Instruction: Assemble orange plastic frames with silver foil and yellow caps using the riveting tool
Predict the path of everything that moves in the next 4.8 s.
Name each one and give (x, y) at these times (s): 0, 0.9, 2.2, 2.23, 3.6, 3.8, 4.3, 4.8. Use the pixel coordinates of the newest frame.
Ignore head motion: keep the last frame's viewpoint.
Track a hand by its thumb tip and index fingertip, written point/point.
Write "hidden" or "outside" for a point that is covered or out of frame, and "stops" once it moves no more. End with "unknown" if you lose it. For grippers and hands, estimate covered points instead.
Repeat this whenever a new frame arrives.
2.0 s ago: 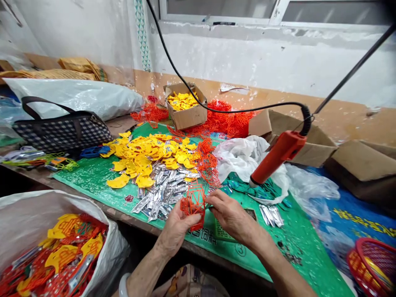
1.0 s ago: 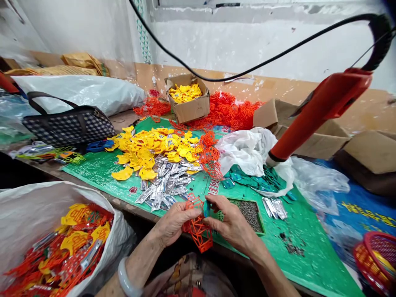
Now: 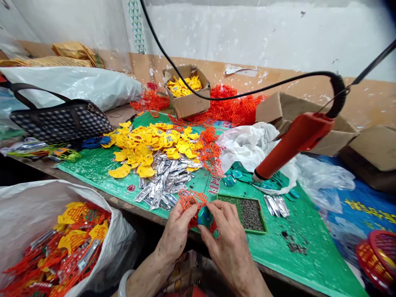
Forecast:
orange plastic lattice frame: (195, 208) (194, 210) (194, 211) (194, 211) (194, 212) (197, 213) (203, 226) (203, 226)
red electric screwdriver: (292, 145) (292, 145) (292, 145) (292, 145) (292, 145) (292, 145) (302, 125) (281, 149)
left hand: (199, 204)/(201, 197) (197, 205)/(200, 202) (196, 206)/(196, 203) (195, 206)/(196, 203) (204, 214)/(203, 205) (204, 213)/(202, 202) (210, 220)/(207, 210) (209, 222)/(209, 214)
right hand: (206, 222)/(203, 205) (203, 222)/(201, 205) (200, 223)/(201, 206) (200, 223)/(201, 206) (201, 226)/(203, 214) (234, 217)/(243, 200) (276, 153)/(285, 130) (250, 159)/(253, 140)

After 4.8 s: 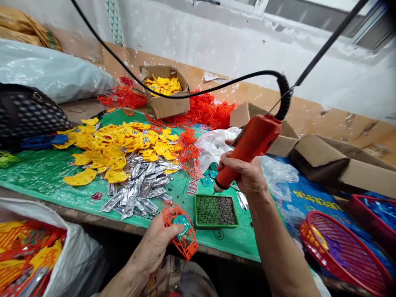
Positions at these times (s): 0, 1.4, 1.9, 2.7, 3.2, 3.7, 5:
orange plastic lattice frame: (180, 230) (189, 240) (189, 239) (189, 241) (189, 241) (187, 242) (186, 232)
teal plastic cap: (182, 225) (191, 235) (190, 235) (190, 234) (190, 235) (190, 238) (188, 228)
red electric screwdriver: (247, 151) (252, 176) (252, 176) (249, 195) (249, 193) (258, 205) (258, 181)
left hand: (186, 225)/(186, 216) (193, 236)/(190, 222) (193, 235)/(190, 223) (198, 238)/(192, 222) (197, 238)/(192, 222) (200, 241)/(194, 224) (194, 230)/(192, 219)
right hand: (223, 161)/(226, 143) (223, 184)/(232, 165) (223, 185)/(229, 172) (222, 211)/(238, 176) (218, 214)/(232, 180) (211, 221)/(225, 191) (225, 192)/(231, 190)

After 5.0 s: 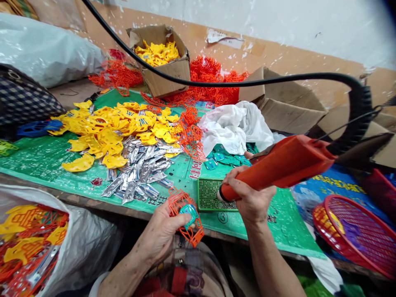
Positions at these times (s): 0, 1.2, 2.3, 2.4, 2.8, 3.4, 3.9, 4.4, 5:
orange plastic lattice frame: (187, 218) (185, 217) (184, 216) (184, 216) (183, 216) (183, 210) stops
teal plastic cap: (189, 214) (186, 213) (186, 213) (186, 214) (186, 214) (185, 208) (185, 208) (185, 207) (183, 206)
red electric screwdriver: (277, 167) (303, 171) (298, 192) (301, 196) (307, 199) (291, 171) (280, 170) (278, 172) (302, 185)
left hand: (194, 217)/(193, 204) (191, 213)/(189, 198) (193, 215)/(188, 201) (193, 215)/(189, 201) (191, 214)/(189, 200) (189, 207)/(187, 192) (190, 208)/(188, 194) (188, 207)/(186, 193) (184, 205)/(183, 193)
right hand: (229, 178)/(237, 175) (245, 183)/(261, 159) (227, 204)/(248, 167) (226, 205)/(249, 169) (221, 208)/(243, 170) (236, 180)/(245, 179) (230, 181)/(238, 181) (229, 182)/(236, 179) (243, 199)/(261, 170)

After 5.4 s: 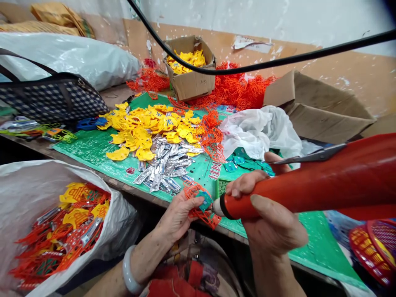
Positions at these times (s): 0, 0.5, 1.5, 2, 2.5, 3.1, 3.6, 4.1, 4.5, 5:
orange plastic lattice frame: (202, 205) (202, 205) (202, 203) (201, 204) (201, 206) (202, 206) (203, 206) (208, 210) stops
teal plastic cap: (204, 200) (204, 201) (205, 202) (205, 203) (205, 202) (207, 203) (208, 205) stops
red electric screwdriver: (319, 183) (318, 179) (324, 177) (324, 177) (321, 179) (321, 177) (327, 181) (330, 181) (335, 186) (342, 182)
left hand: (206, 199)/(205, 191) (207, 199)/(207, 191) (209, 202)/(207, 188) (210, 203)/(207, 190) (211, 201)/(208, 190) (212, 204)/(209, 191) (213, 205)/(209, 192) (217, 211)/(212, 196) (217, 212)/(212, 195) (212, 207)/(197, 178)
right hand: (250, 194)/(271, 159) (241, 192)/(258, 161) (250, 195)/(265, 161) (249, 191)/(261, 162) (245, 192)/(264, 160) (246, 193)/(266, 159) (247, 194)/(263, 180) (249, 193)/(263, 185) (255, 196)/(271, 185) (267, 190)/(285, 165)

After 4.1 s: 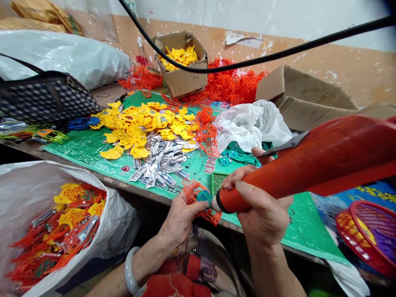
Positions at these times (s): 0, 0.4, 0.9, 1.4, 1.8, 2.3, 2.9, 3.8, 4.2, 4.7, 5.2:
orange plastic lattice frame: (202, 202) (204, 204) (201, 203) (205, 207) (205, 206) (206, 206) stops
red electric screwdriver: (308, 163) (311, 166) (317, 162) (313, 160) (312, 156) (314, 155) (319, 154) (322, 153) (321, 156) (318, 167) (316, 169)
left hand: (211, 202)/(206, 188) (211, 203)/(206, 188) (206, 198)/(192, 172) (207, 198)/(208, 200) (205, 195)/(203, 199) (204, 197)/(202, 201) (204, 198)/(202, 201) (205, 197)/(204, 201) (205, 193)/(206, 194) (206, 196)/(208, 193) (206, 194)/(208, 192)
right hand: (237, 181)/(250, 172) (243, 183)/(257, 171) (253, 176)/(269, 152) (259, 176)/(274, 148) (254, 172)/(269, 143) (254, 170)/(270, 144) (254, 173)/(276, 138) (252, 173)/(271, 141) (254, 175)/(278, 139) (247, 184)/(265, 152) (243, 184)/(262, 150)

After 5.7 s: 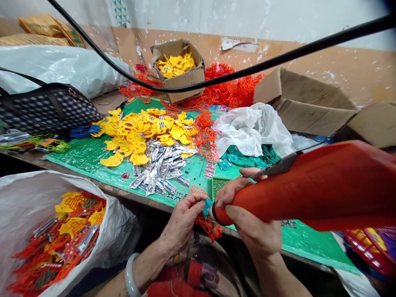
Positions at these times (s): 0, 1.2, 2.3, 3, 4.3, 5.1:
orange plastic lattice frame: (206, 214) (196, 191) (191, 181) (191, 181) (191, 181) (195, 189)
teal plastic cap: (207, 208) (196, 185) stops
red electric screwdriver: (306, 190) (306, 133) (313, 127) (312, 131) (314, 127) (286, 145)
left hand: (209, 202)/(209, 200) (193, 184)/(196, 176) (239, 176)/(234, 184) (236, 175)/(231, 179) (244, 175)/(236, 176) (186, 176)/(184, 175)
right hand: (224, 202)/(237, 179) (286, 156)/(271, 120) (299, 150)/(288, 119) (289, 148)/(281, 119) (281, 133)/(283, 134) (251, 156)/(256, 157)

